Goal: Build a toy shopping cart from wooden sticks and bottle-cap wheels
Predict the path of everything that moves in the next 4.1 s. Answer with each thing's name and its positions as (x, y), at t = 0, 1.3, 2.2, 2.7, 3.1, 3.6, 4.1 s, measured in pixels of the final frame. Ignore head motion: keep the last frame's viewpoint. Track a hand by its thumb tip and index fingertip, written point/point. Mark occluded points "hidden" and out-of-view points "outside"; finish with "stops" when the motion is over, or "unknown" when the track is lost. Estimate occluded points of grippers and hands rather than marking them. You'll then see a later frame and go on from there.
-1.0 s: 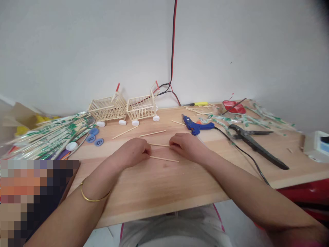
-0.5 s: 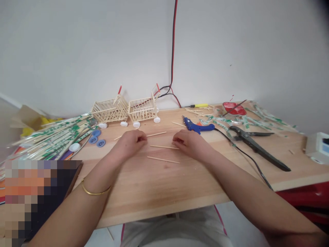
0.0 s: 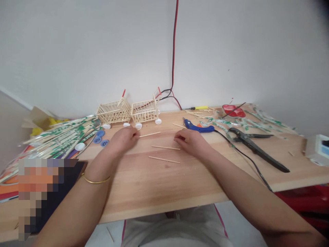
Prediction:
cut wooden stick: (148, 134) (128, 137) stops
pair of wooden chopsticks: hidden hidden hidden hidden hidden (53, 122) (114, 150)
green-printed clear chopstick wrapper: hidden hidden hidden hidden hidden (53, 122) (114, 151)
right hand: (176, 139)/(176, 141) (175, 142)/(175, 144) (177, 135)/(188, 143) (178, 134)/(189, 141) (178, 136)/(186, 143) stops

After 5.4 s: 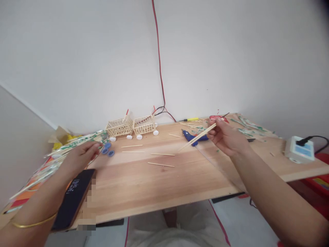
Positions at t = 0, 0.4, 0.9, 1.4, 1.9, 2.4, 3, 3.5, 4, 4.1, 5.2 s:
pair of wooden chopsticks: (199, 136) (242, 176) (226, 170) (203, 156) (199, 145) stops
green-printed clear chopstick wrapper: (106, 137) (189, 124) hidden hidden hidden hidden hidden hidden hidden hidden hidden
cut wooden stick: hidden hidden hidden hidden (184, 123) (171, 130) (145, 155) (146, 155) (151, 156) (152, 157) (150, 147)
right hand: (216, 118)/(213, 124) (252, 140)/(247, 148) (233, 138)/(228, 147) (191, 134)/(201, 139) (192, 126)/(192, 126) (178, 136)/(181, 140) (165, 145)/(165, 149) (162, 148)/(162, 151) (153, 161)/(150, 161) (153, 162)/(151, 165) (158, 148)/(153, 146)

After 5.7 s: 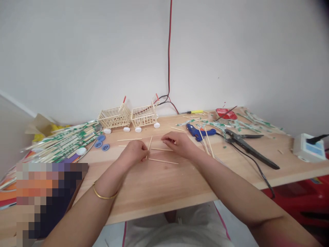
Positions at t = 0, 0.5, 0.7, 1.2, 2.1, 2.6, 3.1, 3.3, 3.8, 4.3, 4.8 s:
cut wooden stick: (149, 148) (150, 147) (151, 147) (151, 147) (152, 147) (151, 146) (152, 142) (156, 137) (172, 133) (177, 130) (180, 131)
left hand: (147, 153)/(147, 158) (148, 152)/(149, 156) (148, 151)/(149, 155) (149, 151)/(150, 155) (150, 152)/(149, 155) (149, 152)/(149, 157) (147, 150)/(147, 153) (149, 146)/(148, 150) (152, 141)/(149, 141) (147, 138)/(145, 141) (145, 137)/(144, 139)
right hand: (165, 141)/(162, 142) (170, 149)/(169, 149) (170, 151)/(171, 151) (170, 149)/(171, 150) (170, 149)/(170, 150) (170, 149)/(170, 150) (169, 149)/(170, 150) (169, 140)/(165, 136) (180, 135)/(178, 136) (187, 129)/(186, 132) (183, 127)/(181, 127)

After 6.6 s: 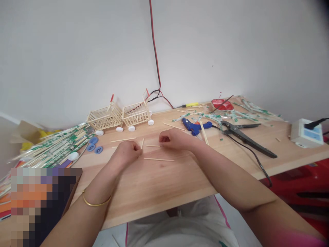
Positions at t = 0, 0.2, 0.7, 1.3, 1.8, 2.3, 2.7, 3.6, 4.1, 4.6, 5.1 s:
right hand: (165, 144)/(162, 145) (165, 145)/(163, 145) (165, 146)/(163, 146) (164, 147)/(163, 147) (164, 147)/(163, 148) (164, 147)/(163, 148) (164, 146)/(163, 148) (160, 159)/(163, 159) (159, 160)/(162, 159) (169, 145)/(169, 146) (168, 146)/(167, 148)

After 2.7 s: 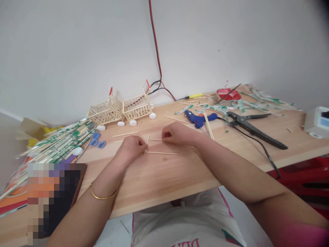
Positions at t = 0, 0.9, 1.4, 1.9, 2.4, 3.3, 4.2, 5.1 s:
left hand: (146, 147)/(145, 151) (147, 147)/(145, 151) (146, 146)/(145, 152) (146, 147)/(145, 152) (147, 147)/(145, 151) (146, 147)/(145, 152) (143, 132)/(143, 138) (132, 124)/(127, 137)
right hand: (166, 140)/(165, 141) (162, 153)/(166, 152) (162, 153)/(165, 152) (172, 138)/(172, 139) (170, 140)/(170, 141) (170, 140)/(170, 141) (170, 116)/(169, 119) (260, 117)/(259, 121)

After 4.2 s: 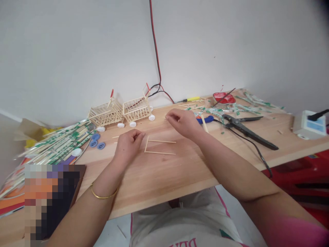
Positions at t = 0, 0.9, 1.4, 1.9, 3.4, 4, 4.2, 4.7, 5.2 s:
pair of wooden chopsticks: (205, 124) (205, 124) (212, 139) (188, 131) (194, 133) hidden hidden hidden hidden
short wooden stick: (147, 144) (147, 144) (147, 144) (147, 144) (147, 144) (147, 144) (140, 135) (152, 134) (149, 135)
short wooden stick: hidden hidden hidden hidden hidden (157, 121) (160, 131) (155, 130) (159, 128)
left hand: (143, 133)/(142, 139) (133, 126)/(127, 138) (133, 126)/(128, 139) (131, 126)/(128, 137) (142, 137)/(139, 143) (143, 145)/(143, 150) (140, 139)/(140, 143) (153, 134)/(153, 139) (151, 135)/(151, 137)
right hand: (169, 117)/(168, 120) (252, 119)/(251, 123) (209, 133)/(214, 138) (192, 134)/(197, 135) (191, 97)/(191, 96) (163, 118)/(163, 116) (159, 126)/(159, 124) (154, 131)/(155, 133) (158, 132)/(160, 133)

